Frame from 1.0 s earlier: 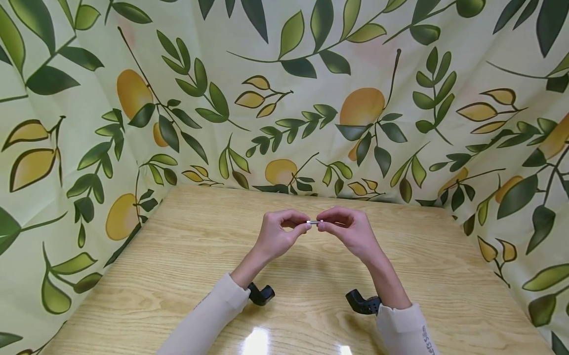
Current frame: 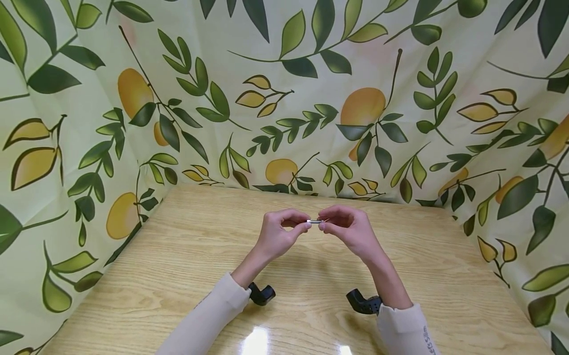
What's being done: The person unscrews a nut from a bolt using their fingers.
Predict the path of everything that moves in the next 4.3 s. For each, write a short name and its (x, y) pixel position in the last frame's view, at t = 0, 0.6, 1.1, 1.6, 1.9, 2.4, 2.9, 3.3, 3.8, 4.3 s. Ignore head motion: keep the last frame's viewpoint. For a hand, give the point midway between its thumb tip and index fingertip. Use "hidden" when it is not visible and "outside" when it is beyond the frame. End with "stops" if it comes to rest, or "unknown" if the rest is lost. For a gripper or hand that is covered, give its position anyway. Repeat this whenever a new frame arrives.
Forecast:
small silver bolt: (314, 222) (314, 221) (313, 221) (308, 217) (310, 220) (295, 231) (289, 241) stops
small metal nut: (323, 222) (323, 221) (325, 220) (336, 215) (337, 216) (338, 215) (338, 216) (337, 217) (331, 229) (325, 241)
left hand: (314, 224) (313, 224) (312, 223) (307, 220) (309, 223) (296, 233) (289, 243) stops
right hand: (322, 223) (323, 223) (328, 220) (339, 216) (341, 216) (342, 217) (342, 219) (340, 219) (333, 231) (329, 245)

